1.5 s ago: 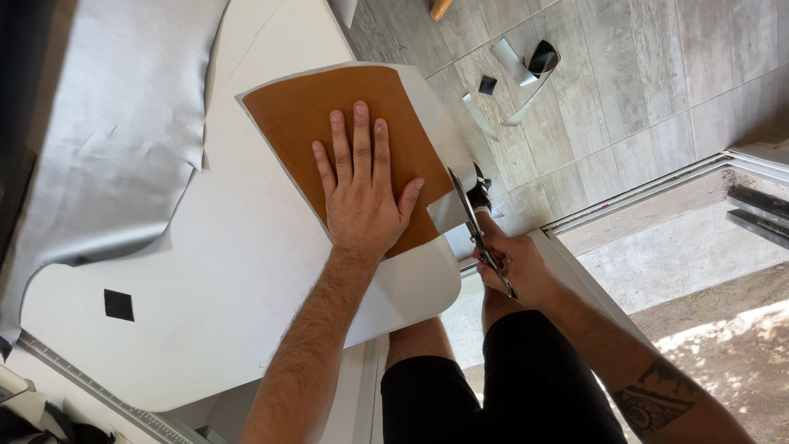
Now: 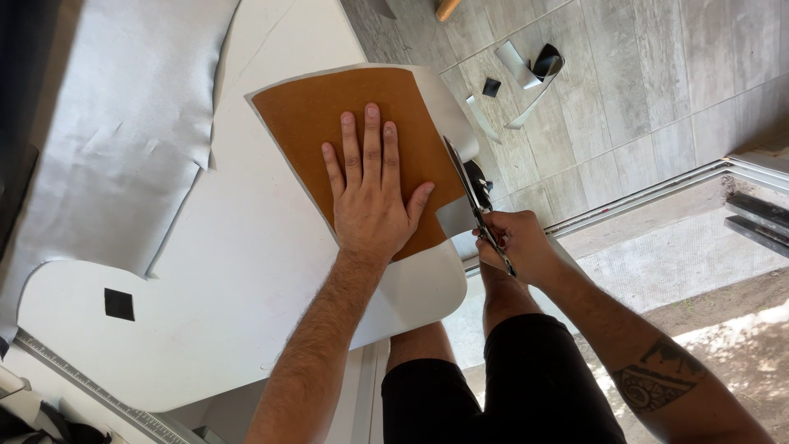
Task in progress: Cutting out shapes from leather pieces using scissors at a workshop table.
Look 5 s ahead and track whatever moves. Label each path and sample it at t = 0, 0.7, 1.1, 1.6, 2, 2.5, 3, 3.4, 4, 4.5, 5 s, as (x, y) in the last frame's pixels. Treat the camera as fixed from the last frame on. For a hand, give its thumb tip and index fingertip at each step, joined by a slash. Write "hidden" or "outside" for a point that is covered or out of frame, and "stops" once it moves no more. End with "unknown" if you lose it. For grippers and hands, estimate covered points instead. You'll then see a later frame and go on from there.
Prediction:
large metal scissors: (477, 215) (465, 192) (460, 184) (462, 188) (454, 172) (451, 165) (444, 151) (469, 136) (439, 154) (429, 149) (431, 150)
right hand: (478, 245)/(473, 234) (472, 227)/(465, 215) (469, 220)/(464, 208) (466, 220)/(466, 213) (457, 205)/(457, 197) (456, 199)/(455, 189) (446, 184)/(445, 175) (463, 169)/(460, 159) (440, 185)/(444, 178) (433, 182)/(431, 175) (433, 184)/(436, 177)

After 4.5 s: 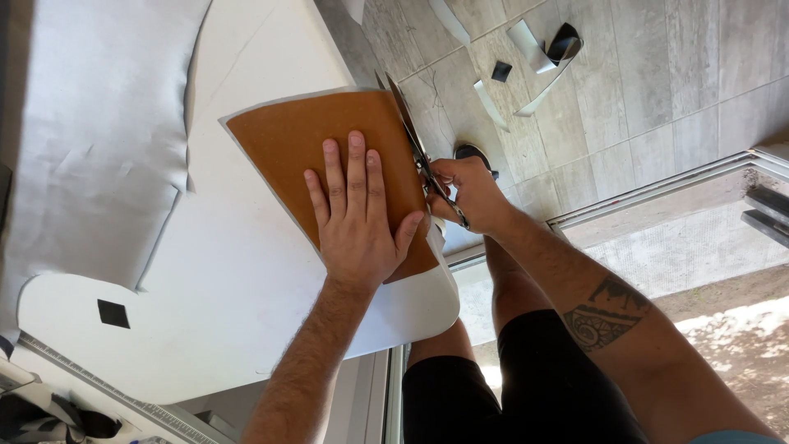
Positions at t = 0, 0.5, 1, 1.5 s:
large metal scissors: (423, 163) (425, 164) (464, 156) (512, 199)
brown leather piece with silver backing: (339, 176) (340, 177) (343, 180) (282, 235)
left hand: (424, 209)/(373, 151) (423, 208)/(372, 150) (427, 209)/(376, 151) (341, 246)/(290, 202)
right hand: (426, 198)/(424, 190) (426, 200)/(430, 193) (449, 192)/(447, 180) (506, 232)/(499, 225)

